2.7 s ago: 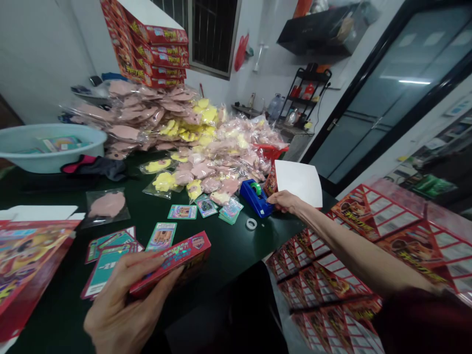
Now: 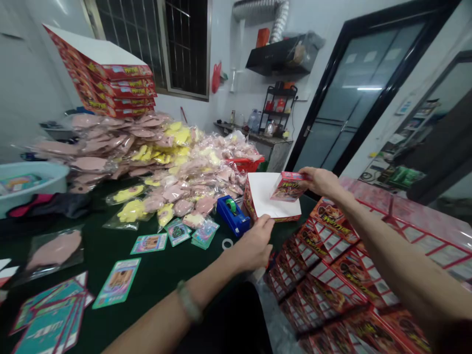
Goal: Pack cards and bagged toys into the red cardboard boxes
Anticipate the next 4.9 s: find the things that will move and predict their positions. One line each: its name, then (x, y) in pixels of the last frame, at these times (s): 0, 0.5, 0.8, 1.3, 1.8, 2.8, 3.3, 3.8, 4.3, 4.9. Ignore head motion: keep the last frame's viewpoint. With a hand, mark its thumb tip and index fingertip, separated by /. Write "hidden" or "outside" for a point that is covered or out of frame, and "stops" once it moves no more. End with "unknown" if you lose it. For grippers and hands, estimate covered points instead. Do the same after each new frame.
red printed cardboard box: (290, 186) (285, 197) (288, 200) hidden hidden (282, 202) stops
red printed cardboard box: outside outside outside outside outside (121, 300) (136, 292) (137, 294) (135, 296) (131, 304)
red and white display tray: (271, 199) (277, 206) (277, 208) hidden hidden (274, 212) stops
left hand: (270, 247)/(276, 223) (269, 238)/(267, 230) (272, 246)/(277, 222) outside unknown
right hand: (301, 182)/(299, 175) (291, 188)/(292, 185) (293, 192)/(303, 184) outside outside (166, 270)/(151, 263) (183, 253)/(175, 252) (175, 270)/(171, 264) (178, 266)/(166, 265) (168, 273)/(163, 276)

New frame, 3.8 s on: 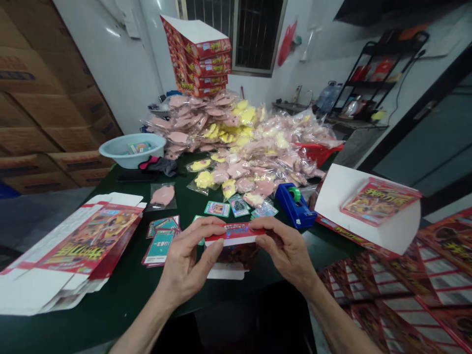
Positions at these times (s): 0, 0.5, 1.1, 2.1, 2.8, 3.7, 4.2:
red printed cardboard box: (236, 244) (240, 246) (235, 251) (228, 242) (230, 246) (207, 252) (207, 250)
left hand: (217, 242)/(226, 233) (218, 240)/(224, 235) (217, 253)/(225, 247) (224, 246)/(212, 229) (222, 249)/(217, 236) (211, 255)/(203, 241) (208, 258)/(224, 242)
right hand: (256, 236)/(250, 229) (260, 234)/(252, 229) (252, 236)/(247, 237) (310, 208)/(313, 211) (310, 214)/(307, 215) (226, 246)/(223, 264) (220, 245)/(224, 268)

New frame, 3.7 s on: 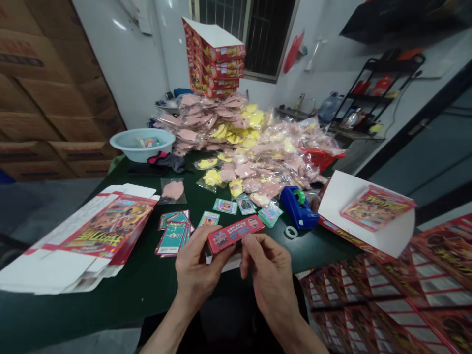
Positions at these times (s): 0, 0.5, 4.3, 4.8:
bunch of bagged pink toys: (196, 121) (196, 121) (198, 123) (200, 131)
left hand: (230, 245)/(223, 232) (227, 247)/(244, 233) unknown
right hand: (247, 236)/(243, 253) (240, 235)/(241, 258) (179, 148)/(177, 143) unknown

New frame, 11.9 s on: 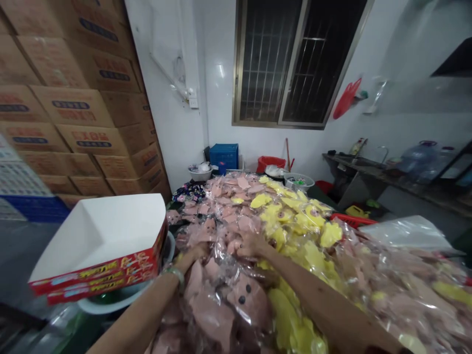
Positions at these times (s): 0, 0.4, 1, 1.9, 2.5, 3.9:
bunch of bagged pink toys: (221, 261) outside (231, 330) outside outside outside
right hand: (238, 245)/(239, 237) (269, 267)/(269, 228) outside unknown

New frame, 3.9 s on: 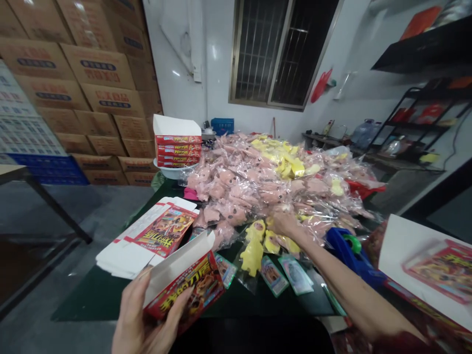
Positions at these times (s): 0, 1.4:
red printed cardboard box: (187, 287) (220, 272)
left hand: (184, 288)/(151, 267) (212, 295)/(192, 256)
right hand: (267, 221)/(268, 215) (237, 269)/(234, 280)

